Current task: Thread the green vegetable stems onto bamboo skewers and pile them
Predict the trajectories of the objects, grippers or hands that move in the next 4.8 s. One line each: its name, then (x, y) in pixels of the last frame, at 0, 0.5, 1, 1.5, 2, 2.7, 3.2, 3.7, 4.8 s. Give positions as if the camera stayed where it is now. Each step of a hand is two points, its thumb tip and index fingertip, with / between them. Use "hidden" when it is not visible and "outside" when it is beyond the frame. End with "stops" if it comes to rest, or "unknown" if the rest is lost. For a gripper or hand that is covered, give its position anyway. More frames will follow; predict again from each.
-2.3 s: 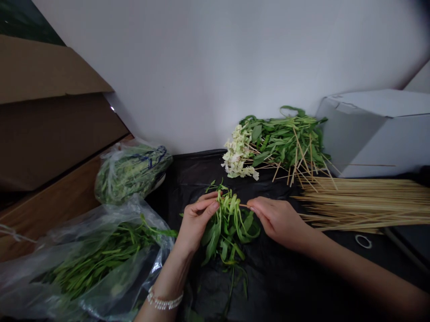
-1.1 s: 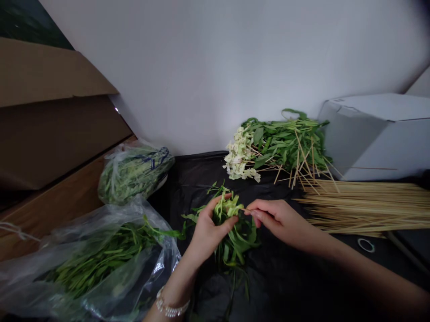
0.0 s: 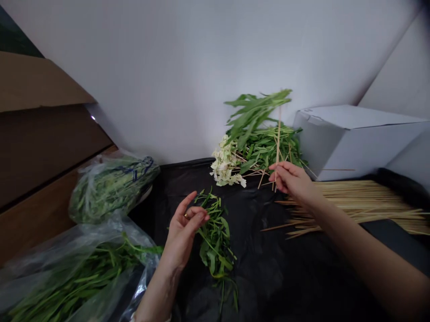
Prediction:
bamboo skewer loaded with green stems: (270, 107) (287, 140) stops
bamboo skewer: hidden hidden hidden (277, 207) (254, 183) (229, 211) (226, 210) (226, 211) (225, 215)
leafy green stem: hidden hidden hidden hidden (217, 235) (210, 231) (205, 223) stops
left hand: (204, 213)/(195, 193) (204, 212)/(202, 200) (202, 212)/(203, 209) (203, 232)/(218, 218) (219, 230)/(221, 226) (213, 224)/(214, 223) (206, 212)/(206, 208) (207, 212)/(208, 207) (208, 214)/(209, 211)
right hand: (273, 168)/(269, 169) (276, 182)/(270, 184) (275, 202)/(273, 207) (260, 205)/(253, 207) (259, 191)/(250, 188) (246, 213)/(237, 211) (245, 215)/(233, 209) (244, 217)/(233, 210) (243, 220)/(231, 216)

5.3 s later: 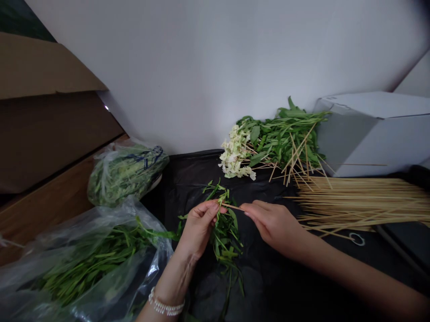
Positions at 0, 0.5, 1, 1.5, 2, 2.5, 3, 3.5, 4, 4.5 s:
bamboo skewer: (235, 207) (240, 202) (274, 166) (267, 170) (239, 197) (235, 203) (233, 207) (236, 202) (291, 153) (283, 155)
leafy green stem: (218, 215) (232, 213) (268, 191) (261, 189) (238, 206) (235, 214) (233, 217) (234, 211) (300, 180) (290, 179)
thick leafy green stem: hidden hidden hidden (230, 250) (206, 208) (213, 209) (215, 212) (231, 205) (290, 179) (280, 177)
left hand: (221, 204)/(222, 203) (227, 206)/(231, 203) (216, 216)/(212, 222) (232, 251)/(233, 247) (207, 200)/(208, 195) (214, 204)/(215, 198) (219, 208)/(216, 202) (222, 208)/(222, 205) (225, 243)/(231, 225) (231, 250)/(231, 252)
right hand: (250, 214)/(239, 212) (254, 209)/(243, 209) (286, 181)/(278, 185) (279, 185)/(271, 186) (257, 204)/(247, 202) (254, 211)/(241, 209) (253, 216)/(238, 212) (257, 210)/(243, 207) (294, 175)/(285, 179) (290, 176)/(281, 181)

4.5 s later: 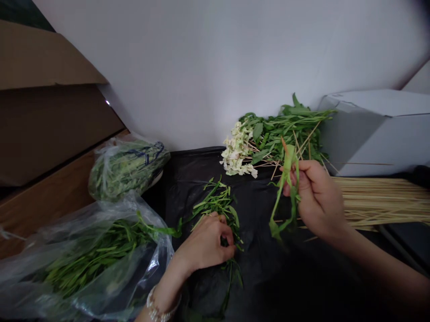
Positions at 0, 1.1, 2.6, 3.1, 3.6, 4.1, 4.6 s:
bamboo skewer: (288, 152) (234, 201) (234, 200) (233, 200) (234, 202) (235, 206) (286, 173)
leafy green stem: (295, 176) (239, 210) (238, 209) (238, 209) (237, 211) (235, 214) (292, 197)
thick leafy green stem: (284, 174) (235, 203) (234, 204) (234, 203) (233, 205) (231, 208) (285, 191)
leafy green stem: (227, 243) (217, 205) (215, 203) (214, 203) (216, 205) (227, 207) (281, 196)
left hand: (232, 247)/(232, 249) (215, 200)/(219, 193) (214, 199)/(214, 192) (214, 200)/(213, 193) (217, 202)/(215, 196) (228, 208)/(227, 204) (199, 213)/(201, 212)
right hand: (295, 173)/(285, 179) (259, 208)/(244, 206) (257, 208)/(244, 205) (257, 208)/(244, 205) (256, 210)/(242, 207) (254, 212)/(240, 210) (291, 189)/(276, 183)

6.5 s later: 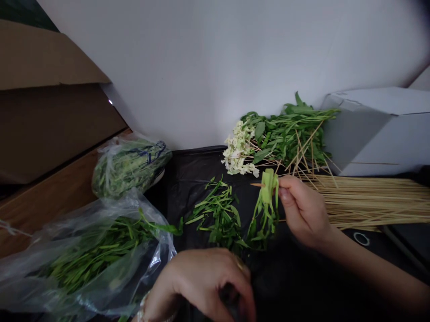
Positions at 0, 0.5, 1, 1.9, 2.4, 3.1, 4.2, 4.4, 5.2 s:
bamboo skewer: (268, 185) (266, 184) (266, 184) (264, 181) (266, 177) (280, 162) (286, 155) stops
leafy green stem: (275, 196) (274, 196) (273, 197) (270, 194) (272, 190) (285, 177) (291, 173) stops
thick leafy green stem: (269, 190) (267, 190) (266, 192) (263, 189) (264, 185) (278, 171) (284, 166) stops
leafy green stem: (264, 190) (261, 190) (261, 192) (258, 189) (259, 185) (272, 171) (277, 165) stops
loose bunch of green stems and leaves: (219, 216) (219, 216) (219, 216) (219, 216) (215, 216) (214, 224) stops
right hand: (281, 193)/(270, 193) (281, 193)/(270, 192) (281, 192)/(270, 193) (280, 190)/(269, 192) (282, 189)/(271, 188) (295, 176)/(284, 175) (301, 170)/(291, 170) (301, 170)/(291, 169) (303, 166)/(292, 168)

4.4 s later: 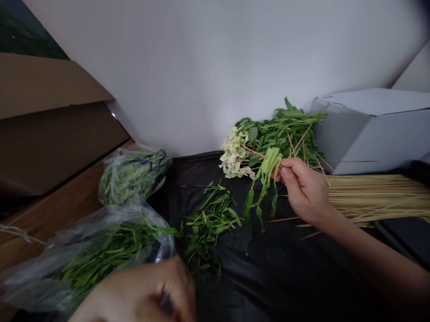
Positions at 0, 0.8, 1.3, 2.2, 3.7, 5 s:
bamboo skewer: (269, 158) (270, 157) (268, 161) (263, 166) (247, 180) (266, 158)
leafy green stem: (274, 174) (275, 172) (271, 173) (266, 179) (248, 192) (269, 174)
thick leafy green stem: (268, 168) (268, 166) (266, 166) (260, 174) (245, 186) (265, 167)
leafy green stem: (262, 168) (263, 166) (261, 166) (254, 174) (241, 185) (258, 166)
loose bunch of green stems and leaves: (210, 224) (210, 224) (210, 224) (208, 235) (211, 230) (211, 230)
left hand: outside (222, 178)/(219, 180) (218, 189)/(223, 186) (204, 221)/(202, 218) (189, 243)/(192, 244) (227, 224)/(228, 227)
right hand: (283, 172)/(275, 172) (285, 168)/(276, 170) (282, 171)/(272, 171) (277, 177)/(268, 176) (262, 188)/(253, 185) (284, 174)/(272, 169)

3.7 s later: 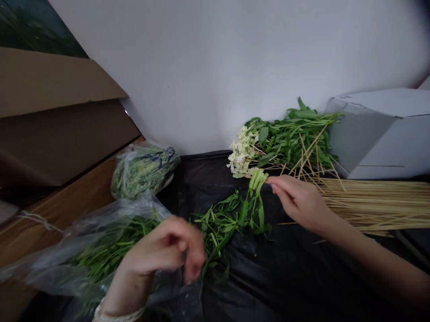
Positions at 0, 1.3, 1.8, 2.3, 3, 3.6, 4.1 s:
bamboo skewer: (259, 179) (282, 157) (249, 190) (242, 201) (240, 204) (246, 193) (299, 162)
leafy green stem: (259, 191) (284, 174) (255, 200) (246, 210) (245, 212) (251, 202) (303, 183)
thick leafy green stem: (256, 185) (280, 166) (249, 194) (242, 204) (240, 207) (247, 196) (296, 177)
leafy green stem: (252, 184) (273, 165) (245, 194) (238, 204) (236, 207) (242, 196) (291, 177)
thin leafy green stem: hidden (235, 224) (230, 211) (227, 209) (228, 212) (233, 201) (279, 191)
left hand: (200, 239)/(203, 240) (235, 224)/(235, 226) (229, 200)/(230, 195) (226, 201)/(225, 198) (228, 205)/(227, 202) (217, 196)/(222, 196) (226, 216)/(227, 215)
right hand: (275, 188)/(264, 184) (301, 175)/(288, 169) (268, 196)/(258, 197) (262, 207)/(251, 207) (261, 210)/(249, 210) (266, 201)/(256, 200) (304, 177)/(293, 181)

